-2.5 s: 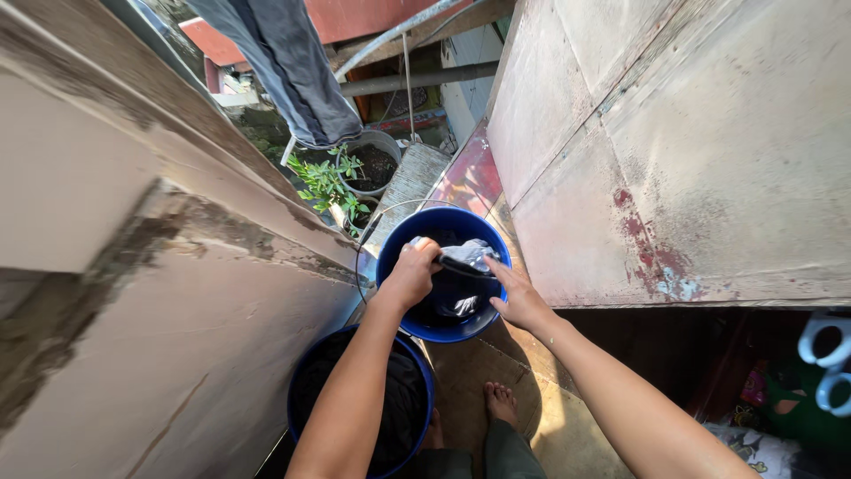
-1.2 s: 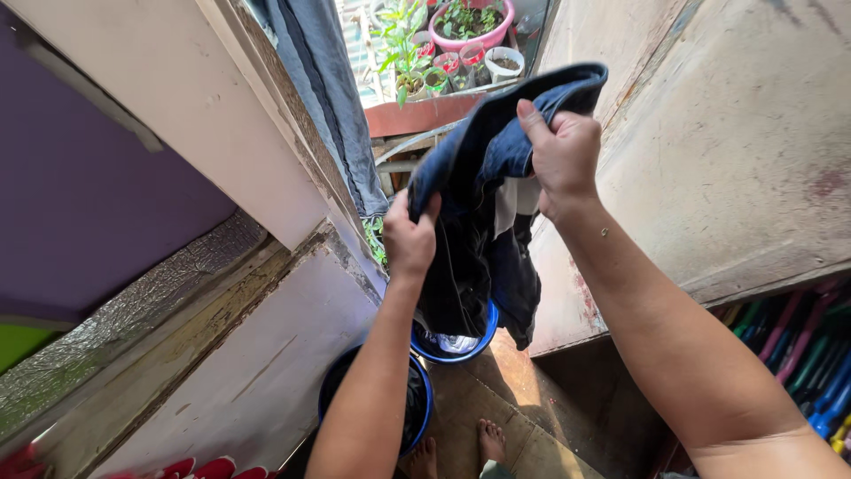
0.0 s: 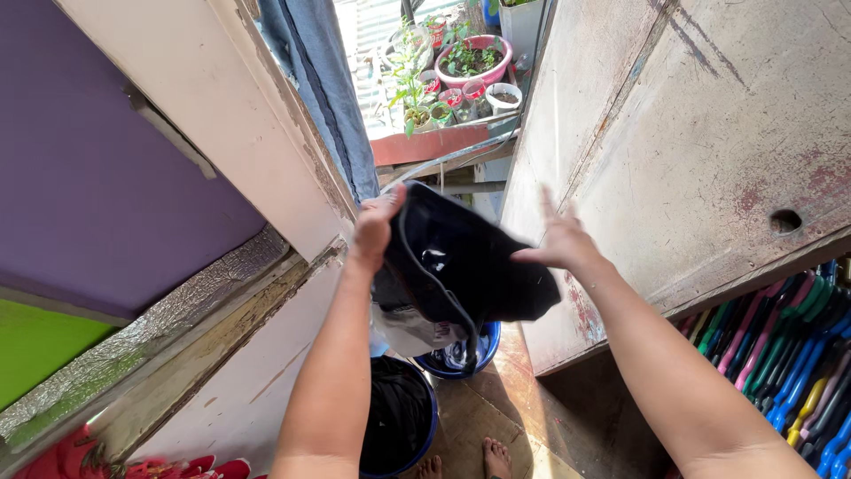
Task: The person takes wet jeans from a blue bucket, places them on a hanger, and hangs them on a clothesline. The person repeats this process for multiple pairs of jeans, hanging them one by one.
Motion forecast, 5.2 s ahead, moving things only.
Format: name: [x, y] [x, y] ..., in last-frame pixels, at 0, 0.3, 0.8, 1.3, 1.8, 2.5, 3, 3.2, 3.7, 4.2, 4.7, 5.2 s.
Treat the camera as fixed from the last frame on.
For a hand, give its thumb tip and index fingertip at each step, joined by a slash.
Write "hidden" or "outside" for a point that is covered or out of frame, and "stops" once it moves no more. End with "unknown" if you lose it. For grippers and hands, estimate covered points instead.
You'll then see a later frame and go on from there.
dark blue denim shorts: [459, 266] [455, 285] [465, 293] [463, 304] [471, 294] [530, 371] [563, 400] [569, 404] [565, 418] [567, 422] [553, 429] [479, 396]
pink plastic hanger: hidden hidden hidden hidden hidden outside outside outside outside outside outside [550, 411]
left hand: [402, 187]/[409, 209] [454, 237]/[433, 223] [405, 289]/[411, 278] [416, 266]/[406, 276] [459, 256]/[460, 260] [515, 268]/[518, 281] [567, 317]/[556, 309] [569, 329]/[561, 323] [567, 341]/[559, 337] [565, 336]/[560, 341] [574, 368]/[547, 354] [469, 308]/[468, 311]
right hand: [520, 256]/[542, 189] [496, 229]/[480, 227] [525, 212]/[518, 209] [556, 221]/[556, 207] [500, 267]/[506, 245] [735, 362]/[732, 349] outside outside outside [849, 458]/outside [650, 396]/[658, 404] [586, 380]/[579, 379]

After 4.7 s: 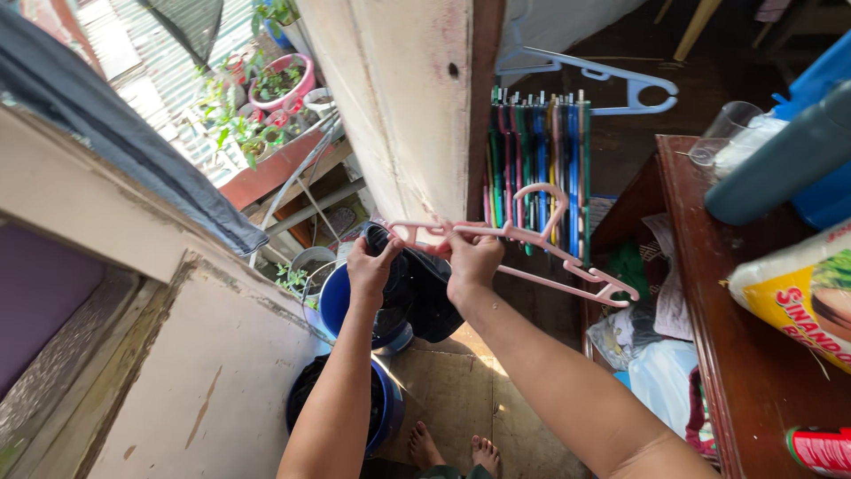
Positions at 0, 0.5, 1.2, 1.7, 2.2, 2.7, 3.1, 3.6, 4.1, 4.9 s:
dark blue denim shorts: [415, 290] [362, 304] [356, 280] [349, 278] [335, 278] [327, 285] [320, 280] [310, 277] [313, 271] [327, 269]
pink plastic hanger: [519, 249] [394, 273] [377, 248] [378, 230] [351, 219] [342, 220] [331, 202] [331, 166] [261, 86] [276, 182]
left hand: [400, 238]/[386, 243] [316, 245]/[320, 249] [300, 231]/[305, 220] [311, 221]/[309, 212] [304, 224]/[304, 216] [293, 228]/[294, 215] [289, 205]/[300, 202] [285, 192]/[293, 208] [222, 147]/[243, 166] [238, 221]/[234, 225]
right hand: [444, 222]/[453, 225] [422, 245]/[422, 250] [409, 227]/[402, 230] [414, 222]/[414, 223] [392, 214]/[393, 215] [372, 207]/[379, 214] [361, 184]/[374, 189] [363, 186]/[382, 162] [380, 327]/[385, 283] [422, 210]/[414, 207]

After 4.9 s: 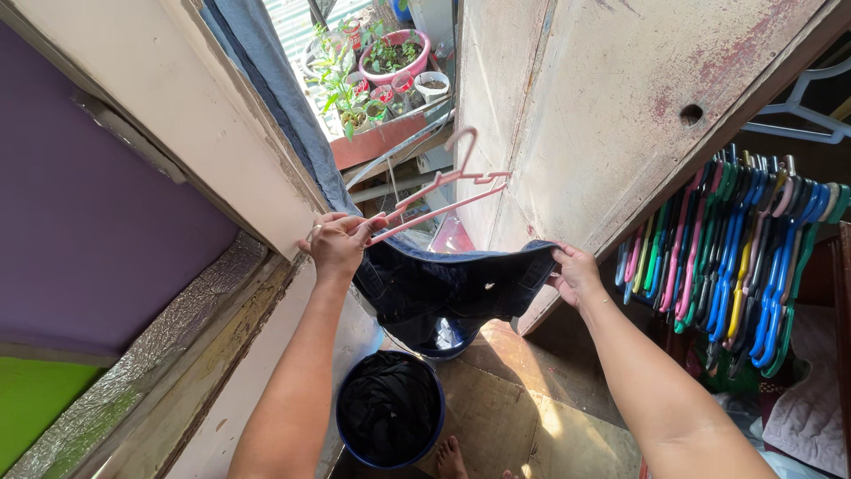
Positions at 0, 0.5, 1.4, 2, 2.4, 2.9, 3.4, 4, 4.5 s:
dark blue denim shorts: [445, 290] [448, 300] [442, 303] [444, 299] [443, 290] [442, 284] [457, 288] [493, 221] [470, 238]
pink plastic hanger: [443, 194] [454, 237] [449, 254] [451, 250] [451, 239] [453, 221] [479, 219] [562, 153] [542, 165]
left hand: [382, 221]/[374, 222] [377, 246]/[375, 249] [369, 259]/[357, 273] [371, 255]/[359, 268] [364, 248]/[360, 257] [367, 244]/[365, 252] [404, 199]/[386, 189] [416, 224]/[431, 229] [400, 248]/[411, 240]
right hand: [553, 249]/[544, 244] [529, 258]/[524, 258] [549, 255]/[536, 256] [552, 253]/[538, 252] [555, 253]/[545, 249] [540, 231]/[555, 209] [506, 229]/[516, 245] [588, 153]/[572, 150] [556, 171]/[544, 166]

